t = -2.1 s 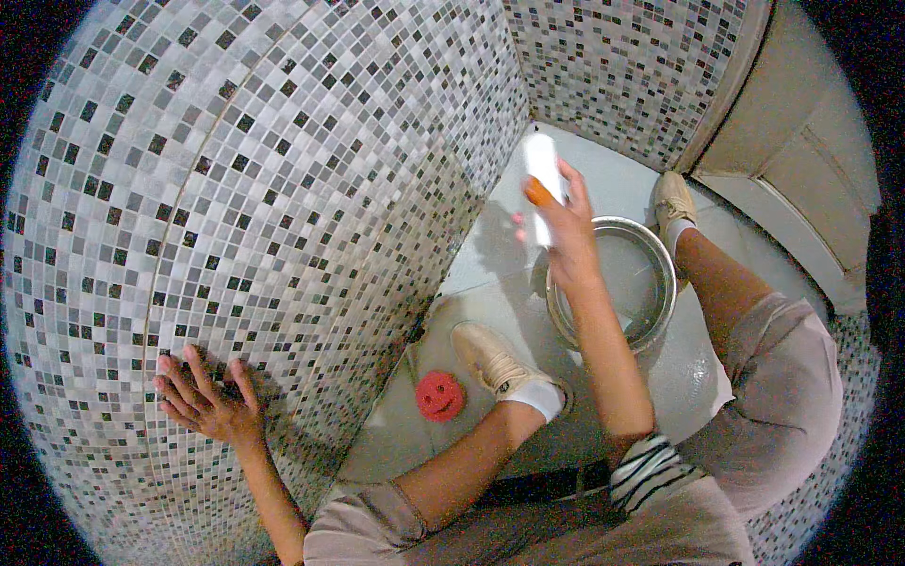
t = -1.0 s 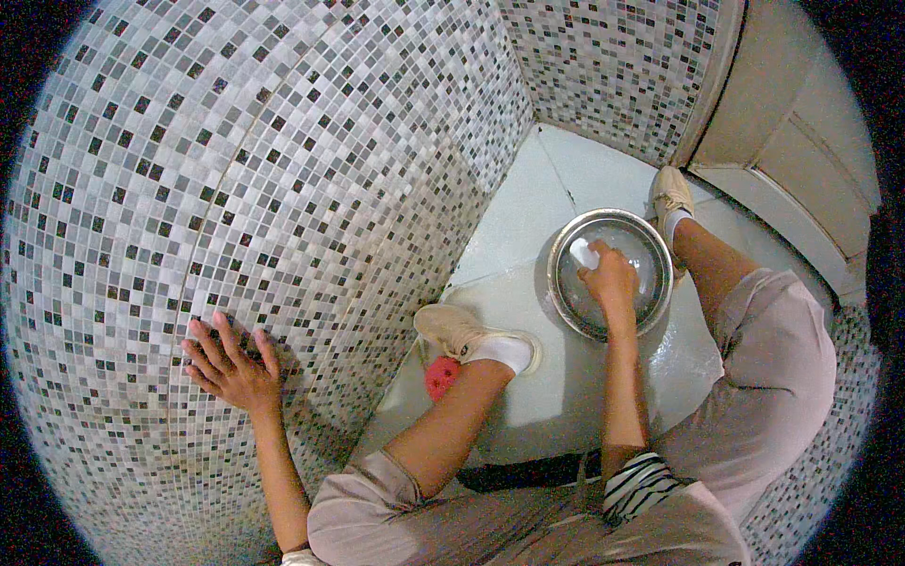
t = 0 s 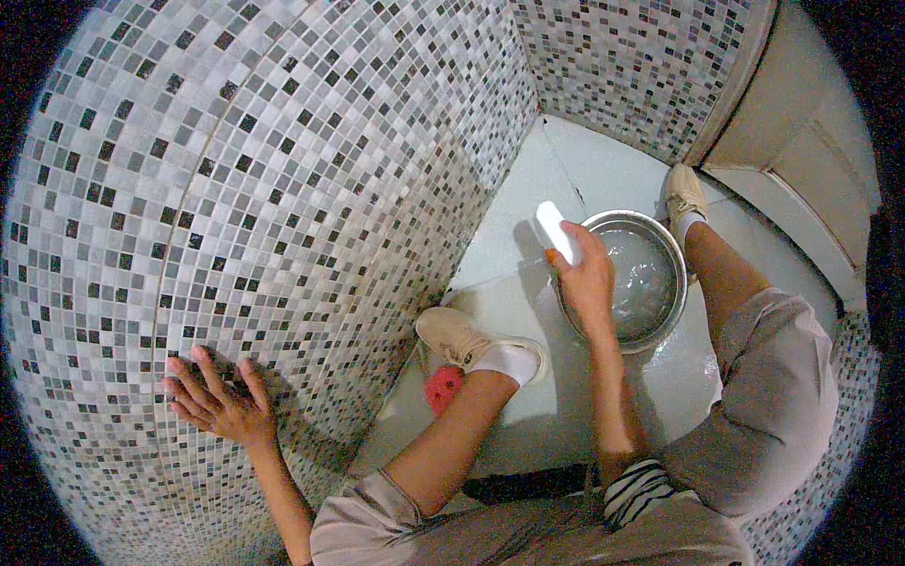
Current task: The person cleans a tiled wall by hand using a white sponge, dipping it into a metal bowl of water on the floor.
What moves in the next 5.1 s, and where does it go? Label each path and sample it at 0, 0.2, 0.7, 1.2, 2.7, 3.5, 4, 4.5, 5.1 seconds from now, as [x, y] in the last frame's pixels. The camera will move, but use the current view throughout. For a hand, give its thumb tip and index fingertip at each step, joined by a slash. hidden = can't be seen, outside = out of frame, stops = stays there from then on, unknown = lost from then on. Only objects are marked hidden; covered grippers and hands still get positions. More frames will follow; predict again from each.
white sponge: [559, 235] [567, 235] [542, 239] [413, 241] [393, 260] [395, 243] [425, 174] [419, 174] [377, 250]
right hand: [554, 254]/[567, 226] [561, 256]/[576, 228] [542, 248]/[557, 221] [410, 280]/[413, 224] [392, 289]/[384, 240] [396, 277]/[392, 224] [413, 208]/[426, 151] [408, 205]/[421, 146] [377, 282]/[367, 233]

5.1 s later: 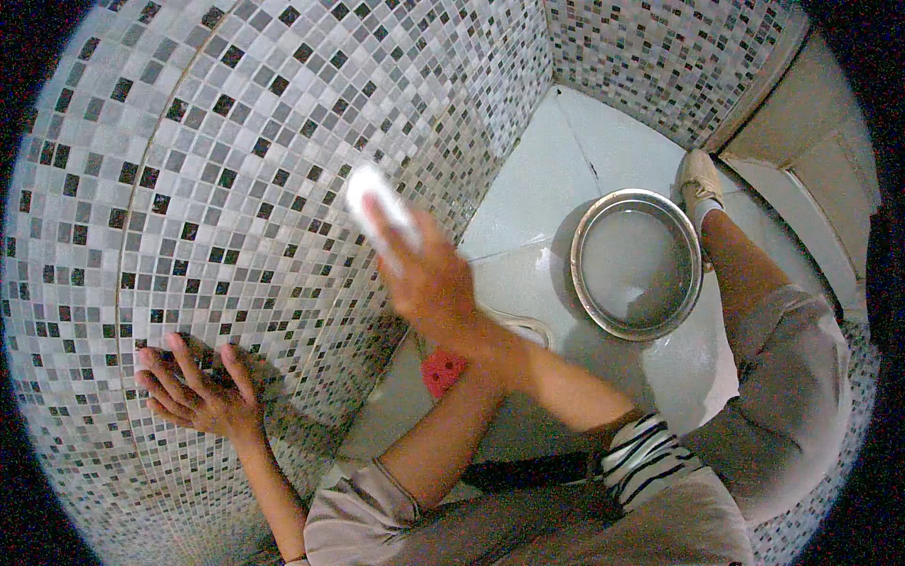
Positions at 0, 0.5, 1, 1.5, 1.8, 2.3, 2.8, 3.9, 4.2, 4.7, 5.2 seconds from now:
white sponge: [382, 215] [426, 103] [404, 122] [430, 146] [395, 69] [388, 123] [331, 243] [612, 217] [612, 221] [610, 223] [612, 207]
right hand: [380, 252]/[372, 194] [418, 149]/[421, 74] [420, 165]/[391, 113] [439, 178]/[411, 143] [416, 116]/[376, 59] [394, 169]/[369, 108] [370, 246]/[321, 218] [598, 239]/[622, 196] [604, 249]/[616, 207] [601, 245]/[609, 204] [600, 238]/[601, 196]

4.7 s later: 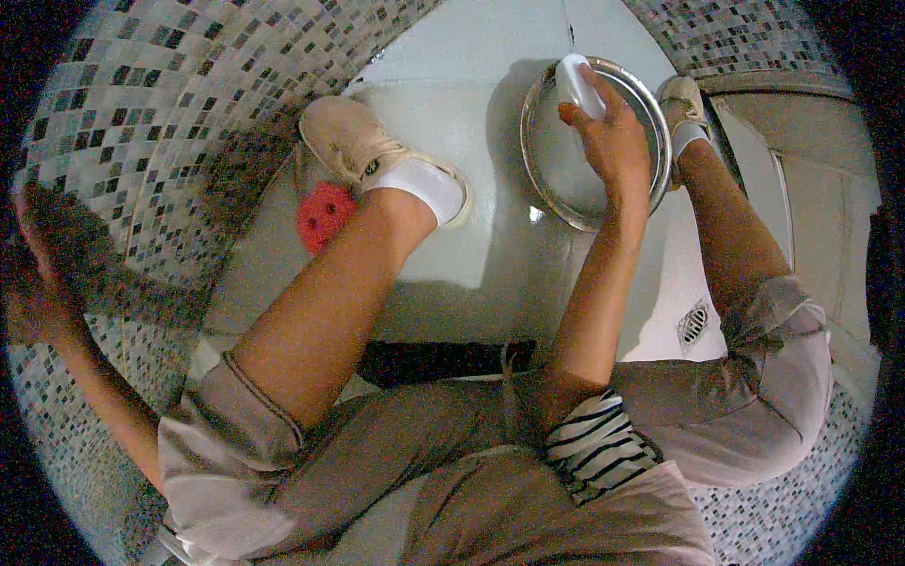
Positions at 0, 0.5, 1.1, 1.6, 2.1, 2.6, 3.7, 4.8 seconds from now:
white sponge: [580, 89] [589, 74] [567, 34] outside [655, 56] [709, 11] outside outside
right hand: [562, 107]/[584, 70] [563, 99]/[578, 58] [552, 55]/[563, 15] outside [628, 71]/[680, 43] [685, 7]/[726, 7] outside outside

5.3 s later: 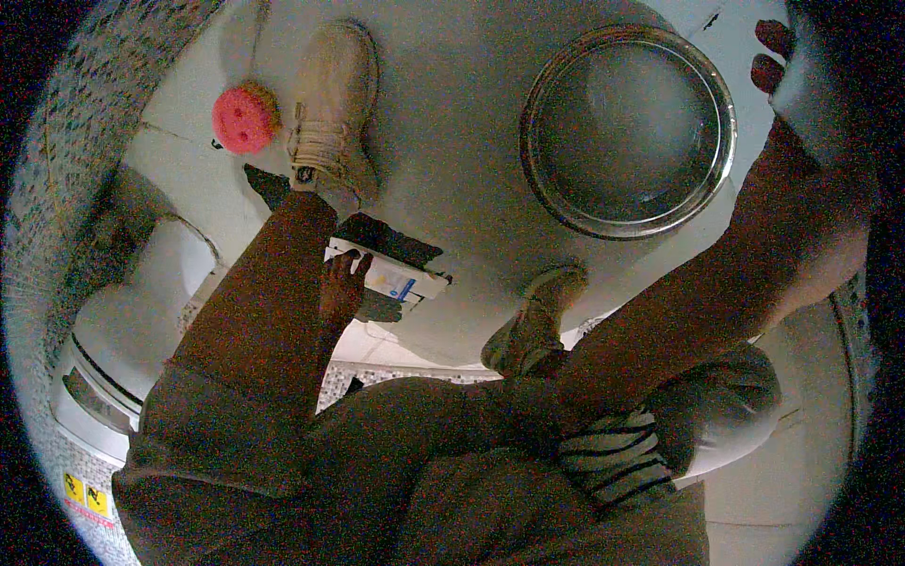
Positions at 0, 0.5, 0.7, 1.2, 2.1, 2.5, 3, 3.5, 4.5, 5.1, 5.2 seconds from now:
white sponge: [813, 85] [801, 67] [796, 59] [796, 56] hidden [792, 258] [837, 259] hidden [616, 123] [688, 157] [710, 196]
flat white package with blue label: [387, 277] [395, 276] [397, 276] [399, 283] [253, 447] [143, 492] [104, 388] hidden hidden hidden hidden
left hand: [371, 261]/[359, 252] [375, 261]/[371, 249] [371, 265]/[366, 249] [356, 307]/[349, 292] [265, 469]/[254, 467] [160, 500]/[159, 500] [117, 442]/[126, 437] unknown

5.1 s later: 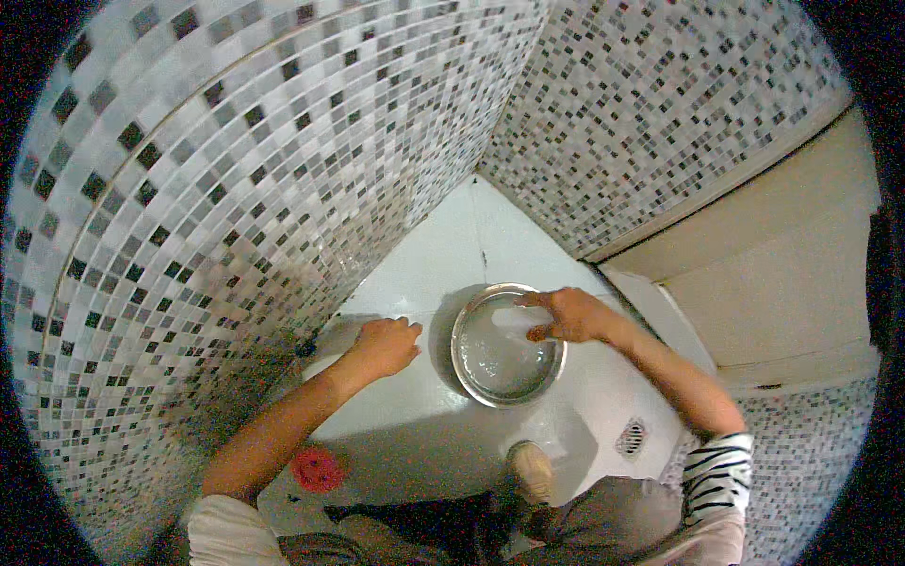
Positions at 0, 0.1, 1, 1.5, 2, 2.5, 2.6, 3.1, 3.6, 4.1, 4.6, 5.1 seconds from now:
white sponge: [520, 323] [536, 322] [514, 342] [499, 336] [505, 343] [510, 346] [509, 338] [412, 206] [317, 287] [348, 250] [384, 210] [319, 281]
left hand: [417, 351]/[412, 334] [420, 357]/[417, 339] [379, 384]/[389, 360] unknown
right hand: [531, 339]/[522, 306] [536, 327]/[523, 302] [515, 357]/[506, 336] [510, 358]/[501, 336] [508, 359]/[501, 338] [511, 359]/[509, 342] [508, 350]/[506, 332] [396, 224]/[422, 185] [307, 307]/[345, 258] [310, 284]/[354, 244] [333, 252]/[386, 214] [306, 295]/[348, 251]

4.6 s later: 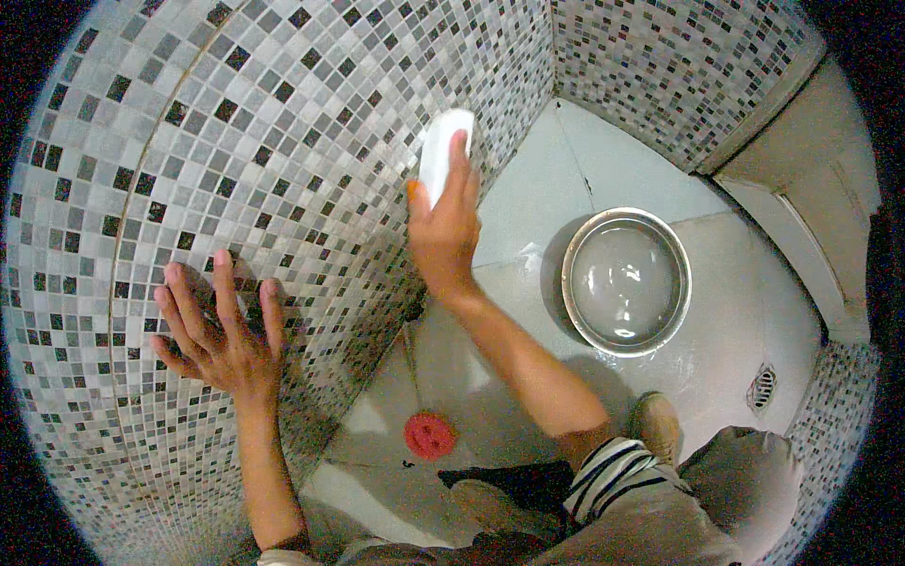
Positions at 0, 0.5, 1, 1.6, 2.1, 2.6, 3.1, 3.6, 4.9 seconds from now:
white sponge: [444, 156] [393, 245] [389, 256] [464, 130] [462, 154] [446, 143] [430, 135] [377, 110] [408, 203]
right hand: [403, 212]/[446, 159] [384, 263]/[415, 208] [387, 276]/[404, 215] [432, 179]/[469, 118] [442, 186]/[468, 127] [435, 191]/[452, 127] [421, 183]/[437, 112] [389, 176]/[389, 100] [407, 230]/[392, 198]

